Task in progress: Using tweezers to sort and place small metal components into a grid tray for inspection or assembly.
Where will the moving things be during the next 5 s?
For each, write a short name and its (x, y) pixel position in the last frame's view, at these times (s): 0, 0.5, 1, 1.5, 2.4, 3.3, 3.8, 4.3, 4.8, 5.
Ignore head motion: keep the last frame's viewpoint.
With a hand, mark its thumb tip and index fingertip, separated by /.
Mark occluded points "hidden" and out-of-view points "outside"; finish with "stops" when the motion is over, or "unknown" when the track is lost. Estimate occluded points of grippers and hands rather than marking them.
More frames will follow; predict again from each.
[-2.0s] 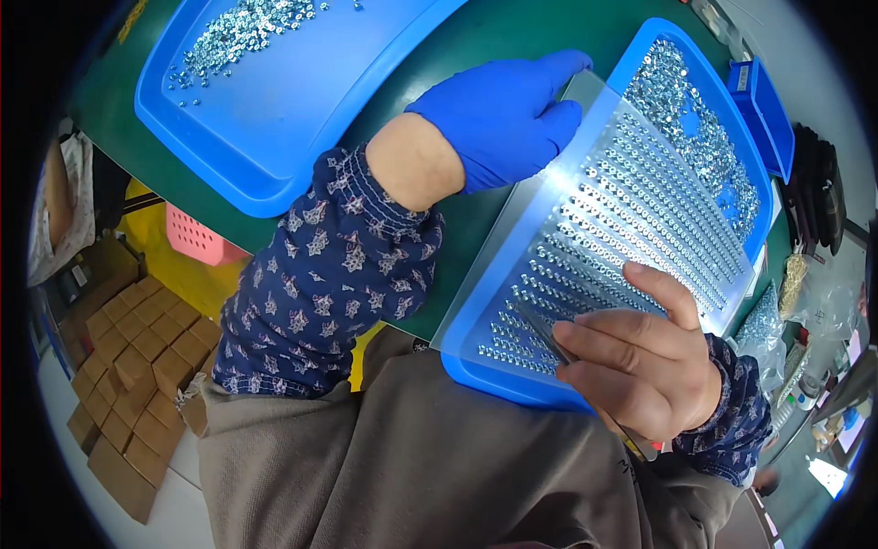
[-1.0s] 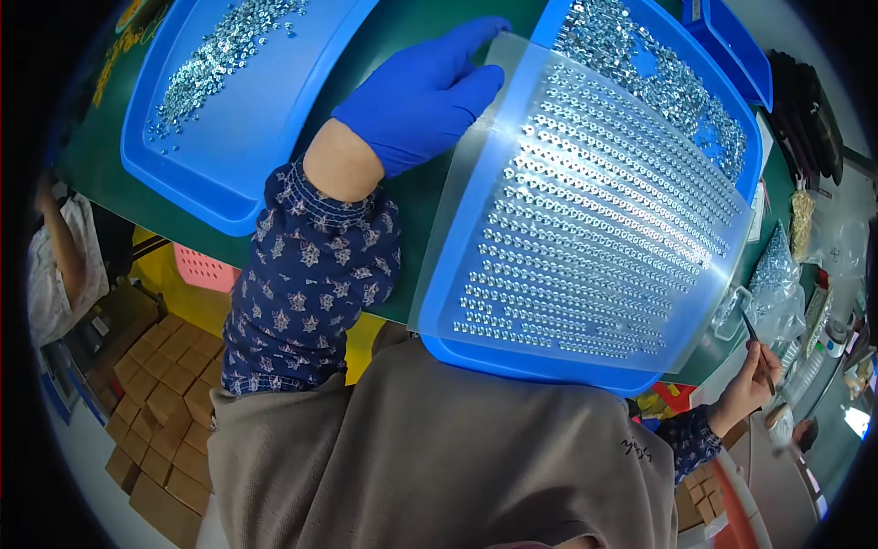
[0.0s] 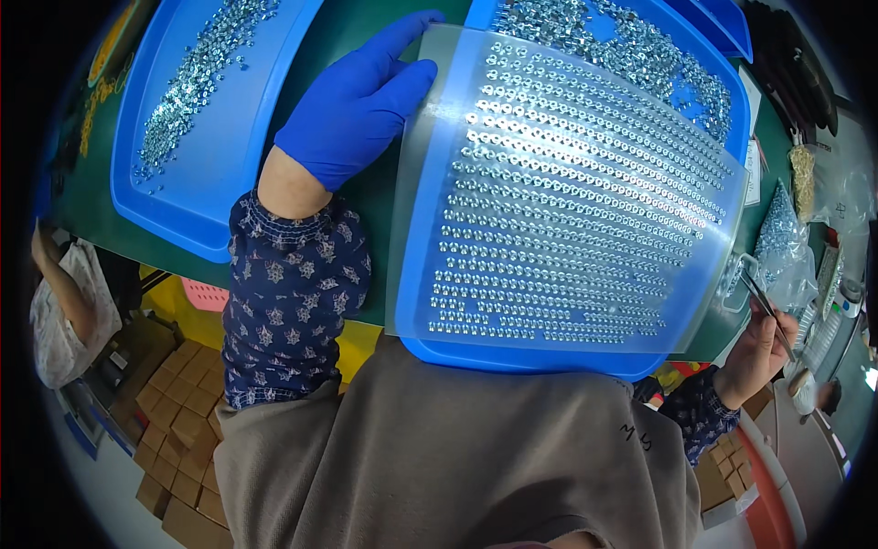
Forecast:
metal tweezers: (768, 313) (744, 280) (741, 284) (738, 289) (733, 290) (736, 293) (734, 292) (737, 293) (638, 334) (614, 325)
right hand: (772, 325)/(778, 314) (757, 298)/(753, 280) (751, 298)/(749, 283) (749, 300)/(748, 287) (743, 303)/(740, 287) (744, 306)/(741, 290) (743, 307)/(740, 288) (746, 305)/(744, 288) (631, 342)/(655, 341) (609, 326)/(625, 327)

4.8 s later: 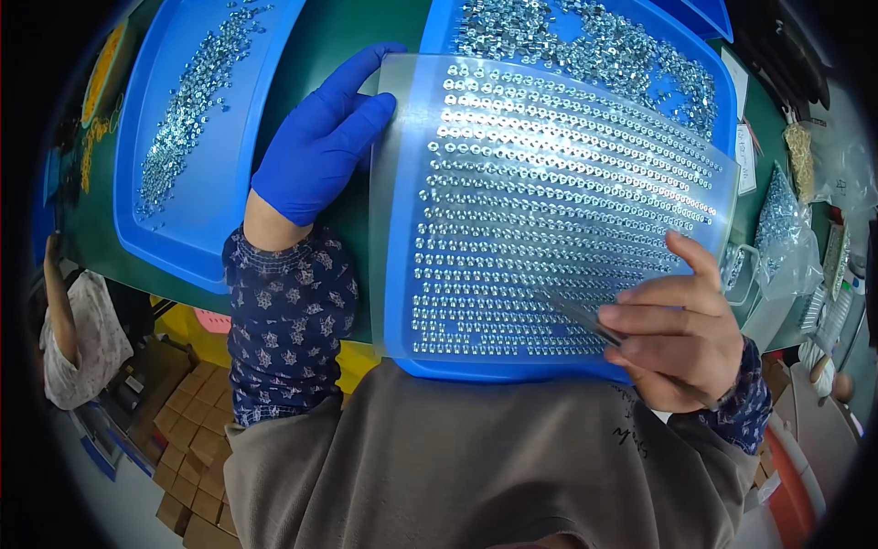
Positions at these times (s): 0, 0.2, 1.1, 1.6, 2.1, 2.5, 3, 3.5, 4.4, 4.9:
metal tweezers: (621, 343) (596, 336) (637, 325) (592, 332) (650, 335) (763, 330) (673, 355) (604, 338) (766, 327) (686, 359)
left hand: (381, 99)/(385, 52) (386, 104)/(386, 60) (390, 108)/(390, 59) (389, 106)/(386, 56) (388, 108)/(393, 57) (364, 96)/(367, 52) (374, 100)/(379, 55) (376, 100)/(386, 54) (368, 99)/(371, 57) (372, 92)/(374, 51)
right hand: (616, 351)/(639, 350) (593, 336)/(605, 338) (629, 329)/(653, 334) (591, 331)/(596, 334) (644, 336)/(666, 343) (763, 325)/(767, 329) (674, 353)/(698, 359) (598, 331)/(607, 336) (766, 322)/(769, 322) (682, 354)/(706, 363)

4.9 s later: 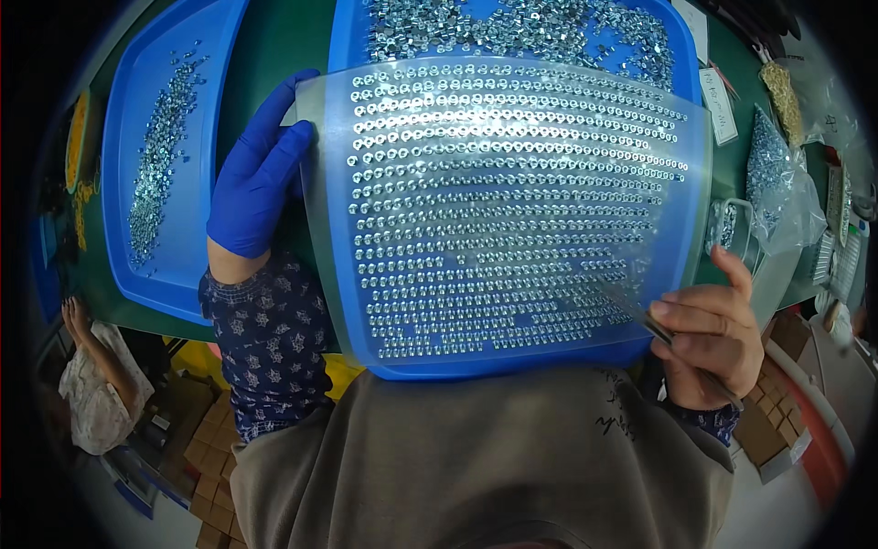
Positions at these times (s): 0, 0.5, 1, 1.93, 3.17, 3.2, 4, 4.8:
metal tweezers: (665, 338) (637, 336) (642, 332) (651, 326) (677, 327) (677, 327) (682, 318) (690, 309)
left hand: (301, 121)/(300, 80) (297, 127)/(296, 85) (295, 128)/(294, 85) (289, 130)/(288, 87) (275, 137)/(281, 91) stops
right hand: (662, 332)/(689, 340) (624, 333)/(647, 339) unknown

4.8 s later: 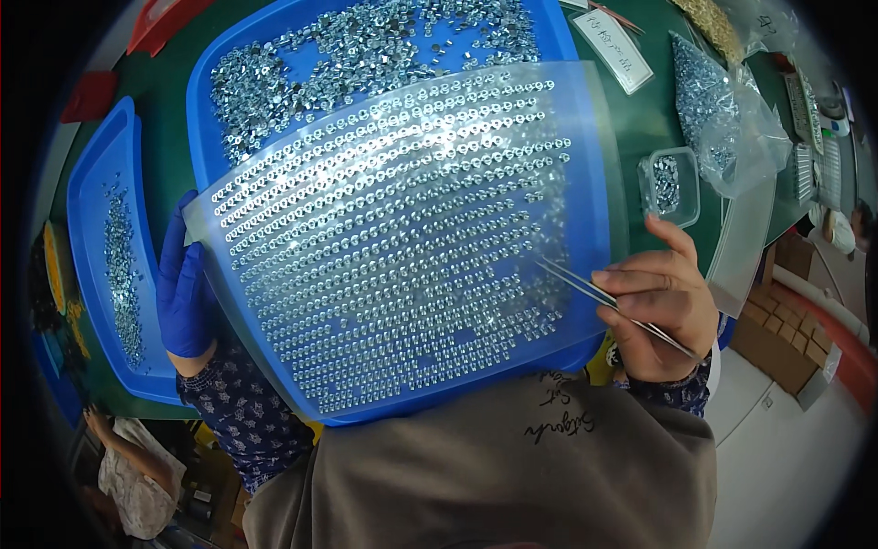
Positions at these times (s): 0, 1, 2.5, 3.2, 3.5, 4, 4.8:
metal tweezers: (617, 307) (627, 287) (594, 315) (713, 286) (728, 246) (631, 317) (569, 335)
right hand: (606, 303)/(629, 306) (617, 289)/(638, 288) (580, 309)/(597, 312) (685, 259)/(705, 265) (719, 234)/(732, 235) (614, 311)/(643, 312) (549, 326)/(564, 328)

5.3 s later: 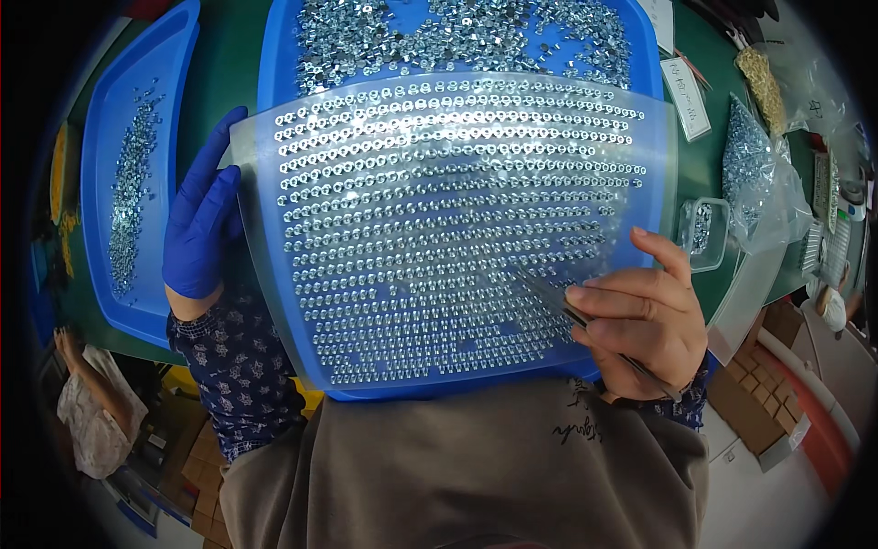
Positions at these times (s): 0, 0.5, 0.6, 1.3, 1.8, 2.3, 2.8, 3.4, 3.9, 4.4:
metal tweezers: (595, 334) (600, 375) (583, 421) (592, 329) (660, 318) (759, 313) (584, 323) (600, 406) (650, 325) (635, 330)
left hand: (225, 165)/(229, 122) (260, 465)/(356, 404) (348, 438)/(436, 374) (444, 412)/(481, 421) (444, 408)/(485, 421) (452, 412)/(501, 414) (457, 407)/(506, 409) (454, 386)/(509, 385) (452, 397)/(495, 417) (335, 381)/(378, 423)
right hand: (582, 326)/(599, 326) (607, 385)/(630, 388) (600, 424)/(627, 425) (577, 325)/(594, 325) (658, 317)/(678, 324) (744, 298)/(755, 304) (573, 320)/(588, 322) (597, 418)/(620, 414) (630, 322)/(659, 330) (616, 329)/(652, 335)

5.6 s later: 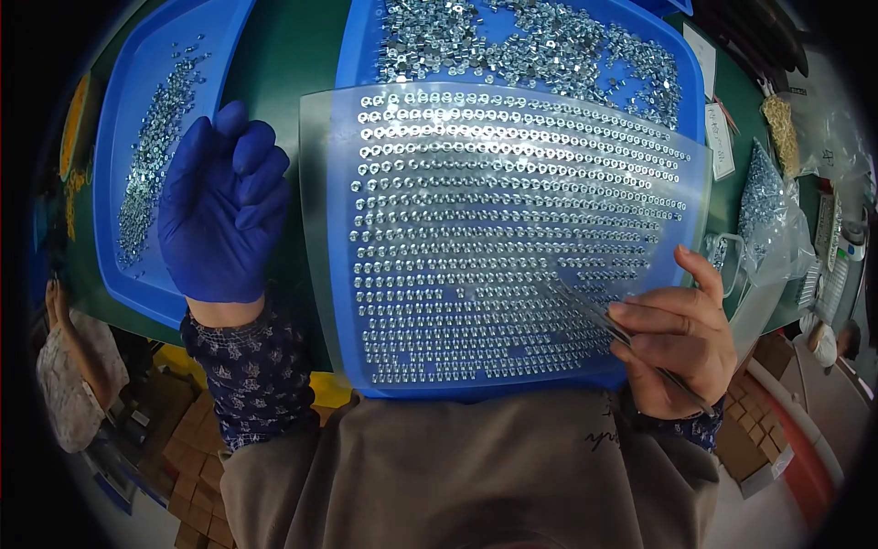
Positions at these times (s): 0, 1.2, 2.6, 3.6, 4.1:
metal tweezers: (631, 344) (608, 355) (604, 358) (587, 351) (587, 341)
left hand: (192, 137)/(244, 107) (209, 132)/(272, 100) (214, 136)/(277, 105) (227, 128)/(293, 102) (230, 129)/(291, 105)
right hand: (617, 342)/(643, 344) (591, 352)/(611, 353) (591, 362)/(610, 358) (577, 350)/(587, 349) (581, 345)/(595, 344)

